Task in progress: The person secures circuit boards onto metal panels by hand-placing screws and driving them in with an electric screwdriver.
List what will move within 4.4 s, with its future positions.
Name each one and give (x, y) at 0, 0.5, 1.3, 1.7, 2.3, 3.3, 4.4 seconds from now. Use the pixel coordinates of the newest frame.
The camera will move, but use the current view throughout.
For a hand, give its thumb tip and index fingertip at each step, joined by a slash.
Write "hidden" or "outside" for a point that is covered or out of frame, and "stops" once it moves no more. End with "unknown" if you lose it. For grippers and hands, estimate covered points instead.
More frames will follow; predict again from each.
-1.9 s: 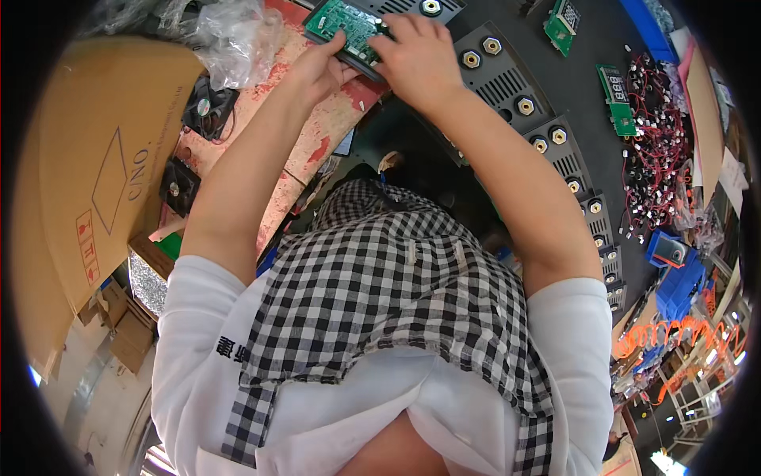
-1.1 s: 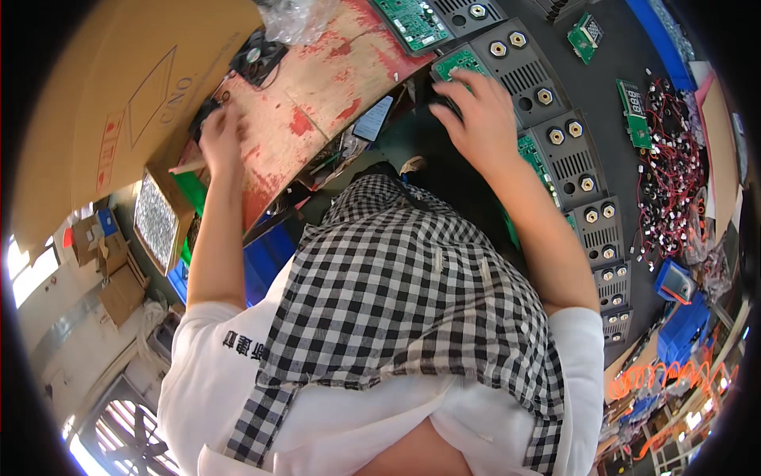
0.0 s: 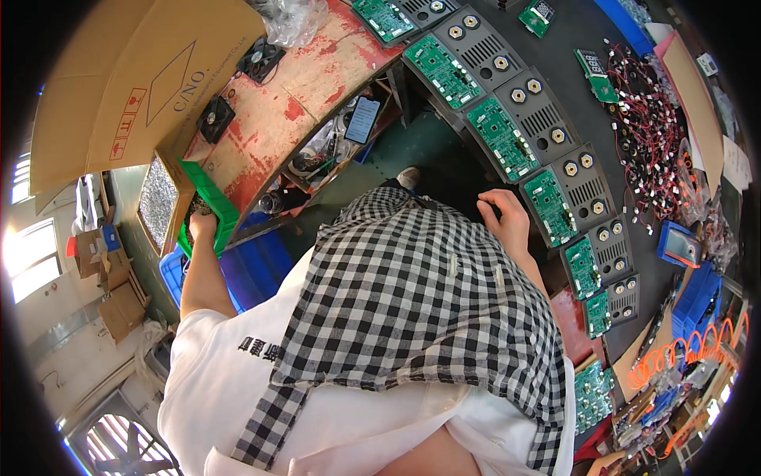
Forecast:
orange and black electric screwdriver: hidden hidden hidden (630, 304) (615, 356) (303, 349) (508, 51)
handful of brass screws: (202, 211) (196, 206) (406, 129) (502, 168) (408, 200) (316, 242) (423, 117)
dark panel with green circuit board: (611, 306) (611, 306) (611, 306) (611, 306) (611, 306) (611, 306) (435, 79)
left hand: (210, 214)/(207, 212) (192, 196)/(195, 194) (414, 94)/(404, 121) (499, 143)/(505, 155) (416, 178)/(425, 170) (321, 217)/(330, 221) (419, 94)/(434, 100)
right hand: (484, 204)/(487, 198) (489, 205)/(492, 198) (517, 226)/(519, 223) (598, 275)/(600, 275) (618, 340)/(624, 357) (342, 359)/(419, 287) (512, 50)/(543, 36)

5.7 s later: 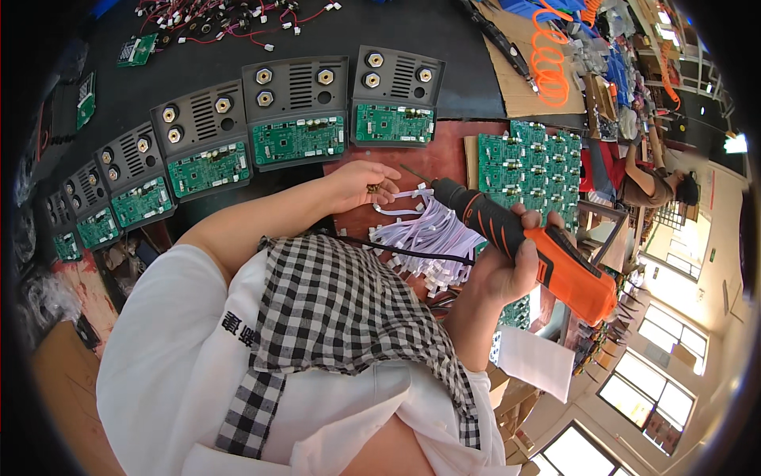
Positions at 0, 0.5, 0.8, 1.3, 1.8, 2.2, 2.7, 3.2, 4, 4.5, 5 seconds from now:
orange and black electric screwdriver: (529, 246) (600, 245) (619, 263) (607, 246) (569, 181) (556, 155) (556, 129) (501, 271) (485, 276) (472, 286) (418, 214)
handful of brass screws: (373, 188) (410, 164) (420, 167) (406, 168) (372, 155) (374, 149) (370, 155) (348, 184) (342, 182) (339, 193) (349, 183)
dark panel with green circuit board: (396, 99) (396, 99) (396, 99) (396, 99) (390, 91) (391, 88) (389, 91) (378, 97) stops
left hand: (385, 172)/(394, 176) (426, 151)/(430, 153) (436, 152)/(439, 155) (425, 150)/(424, 159) (376, 123)/(386, 133) (375, 118)/(387, 127) (370, 123)/(384, 130) (357, 166)/(362, 170) (352, 161)/(359, 165) (347, 165)/(356, 176) (355, 152)/(368, 164)
right hand: (531, 243)/(564, 227) (569, 222)/(591, 207) (582, 230)/(608, 221) (573, 220)/(592, 205) (559, 154)/(584, 155) (522, 129)/(559, 123) (528, 102)/(551, 98) (498, 252)/(543, 229) (488, 257)/(536, 233) (477, 267)/(527, 242) (404, 186)/(451, 158)

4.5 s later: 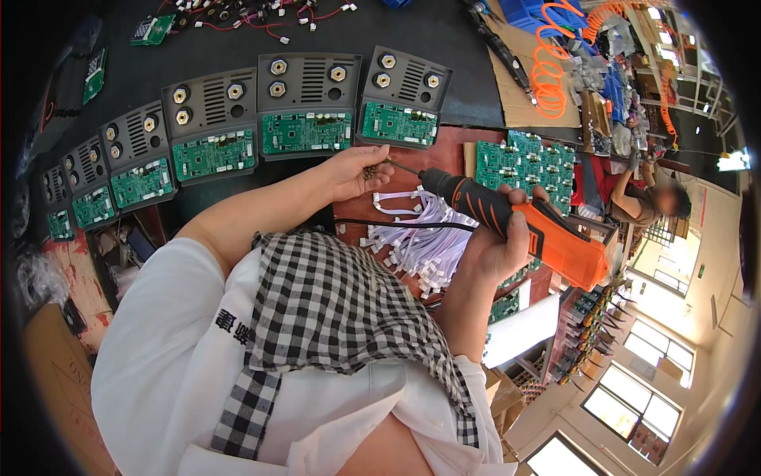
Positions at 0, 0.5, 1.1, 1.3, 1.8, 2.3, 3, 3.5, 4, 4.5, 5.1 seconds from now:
orange and black electric screwdriver: (518, 224) (484, 170) (471, 160) (441, 186) (452, 151) (520, 215) (519, 216) (512, 207) (496, 142) (449, 177) (439, 86)
handful of brass screws: (371, 173) (373, 168) (380, 152) (380, 154) (379, 158) (378, 173) (378, 164) (373, 159) (374, 164) (375, 171) (377, 149)
left hand: (381, 147)/(387, 159) (384, 141)/(392, 154) (382, 123)/(390, 132) (375, 126)/(395, 141) (384, 132)/(392, 134) (388, 153)/(397, 157) (391, 142)/(393, 151) (385, 135)/(383, 146) (379, 131)/(388, 147) (377, 138)/(386, 151) (378, 117)/(388, 130)
right hand: (515, 215)/(547, 201) (461, 153)/(493, 137) (434, 145)/(481, 132) (395, 168)/(447, 148) (405, 135)/(444, 115) (510, 202)/(542, 190) (509, 206)/(540, 191) (496, 195)/(535, 177) (471, 121)/(503, 103) (397, 157)/(451, 138) (388, 79)/(418, 50)

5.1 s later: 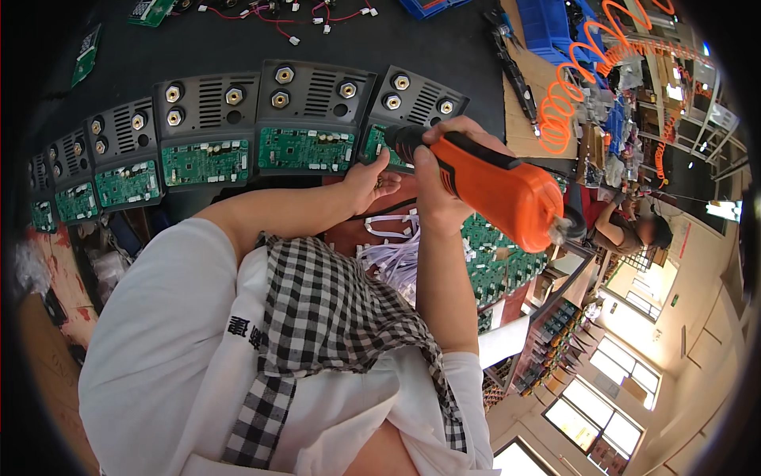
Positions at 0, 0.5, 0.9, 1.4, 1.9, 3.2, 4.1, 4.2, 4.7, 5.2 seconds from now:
orange and black electric screwdriver: (476, 178) (480, 325) (446, 357) (424, 359) (425, 327) (414, 296) (445, 344) (447, 342) (446, 307) (441, 251)
handful of brass screws: (379, 183) (345, 229) (311, 236) (298, 240) (302, 222) (304, 206) (304, 218) (305, 218) (296, 217) (276, 202)
dark panel with green circuit board: (313, 118) (313, 118) (313, 118) (313, 118) (313, 118) (303, 130) (290, 140) (290, 140) (296, 133) (301, 127)
left hand: (386, 150)/(394, 164) (354, 214)/(364, 216) (324, 220)/(328, 226) (309, 221)/(316, 230) (312, 199)/(325, 207) (312, 180)/(320, 183) (320, 198)/(325, 200) (320, 199)/(326, 202) (306, 187)/(321, 205) (275, 170)/(294, 175)
right hand: (421, 153)/(464, 131) (471, 327)/(515, 308) (445, 364)/(489, 342) (418, 364)/(465, 337) (409, 323)/(458, 301) (373, 270)/(411, 258) (443, 356)/(491, 330) (444, 353)/(491, 327) (427, 299)/(479, 279) (419, 235)/(463, 217)

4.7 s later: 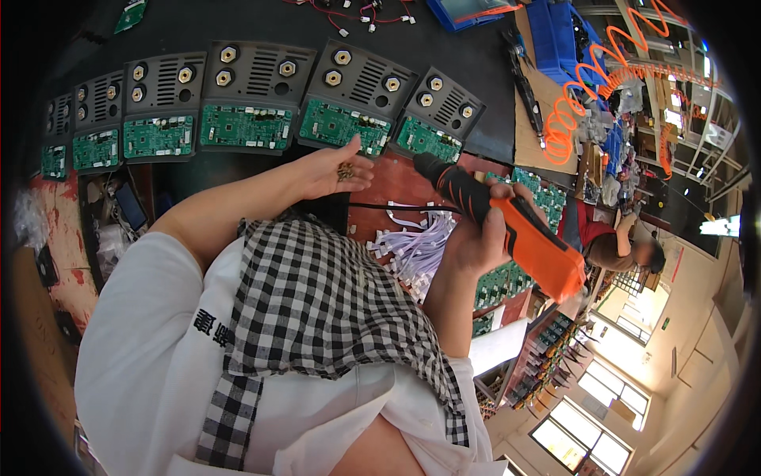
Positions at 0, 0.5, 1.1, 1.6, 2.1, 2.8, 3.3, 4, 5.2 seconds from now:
orange and black electric screwdriver: (505, 223) (496, 183) (480, 161) (413, 288) (521, 308) (520, 308) (515, 282) (491, 275) (524, 304)
handful of brass screws: (345, 173) (325, 159) (320, 156) (303, 210) (413, 241) (413, 241) (396, 246) (418, 248) (420, 240)
dark panel with green circuit board: (356, 99) (354, 100) (354, 101) (458, 219) stops
left hand: (360, 144)/(369, 165) (331, 128)/(346, 138) (326, 125)/(339, 131) (312, 200)/(323, 206) (429, 238)/(428, 240) (434, 234)/(425, 237) (418, 232)/(413, 246) (431, 230)/(425, 242) (440, 230)/(435, 238)
right hand: (493, 211)/(529, 201) (480, 167)/(512, 158) (450, 138)/(482, 129) (413, 294)/(452, 239) (530, 311)/(542, 295) (531, 313)/(540, 295) (516, 275)/(532, 272) (467, 262)/(502, 258) (533, 307)/(543, 289)

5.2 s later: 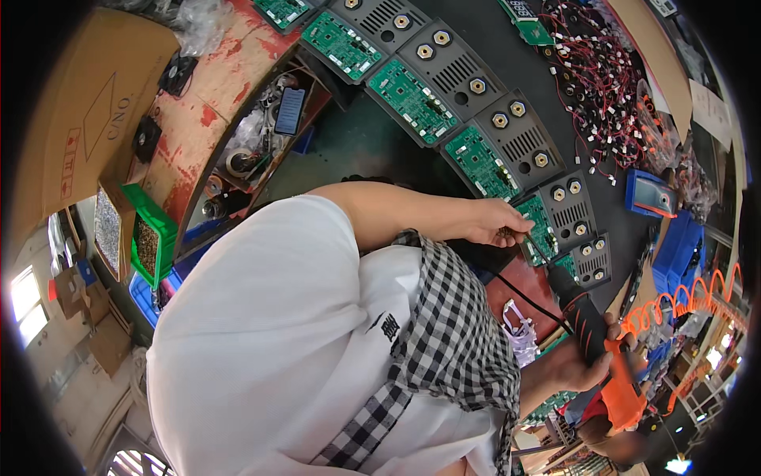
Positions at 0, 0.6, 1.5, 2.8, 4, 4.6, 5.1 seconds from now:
orange and black electric screwdriver: (601, 347) (618, 311) (615, 284) (563, 306) (588, 304) (583, 293) (575, 288)
handful of brass screws: (505, 233) (492, 233) (502, 243) (413, 168) (456, 187) (461, 187) (467, 196)
left hand: (532, 225)/(523, 233) (517, 210)/(512, 234) (527, 221)/(514, 239) (441, 157)/(433, 169) (478, 171)/(481, 179) (483, 166)/(487, 179) (481, 170)/(488, 186)
right hand: (608, 356)/(629, 333) (612, 285)/(634, 282) (601, 256)/(625, 256) (571, 325)/(633, 298) (593, 306)/(617, 294) (575, 279)/(607, 277) (566, 273)/(599, 268)

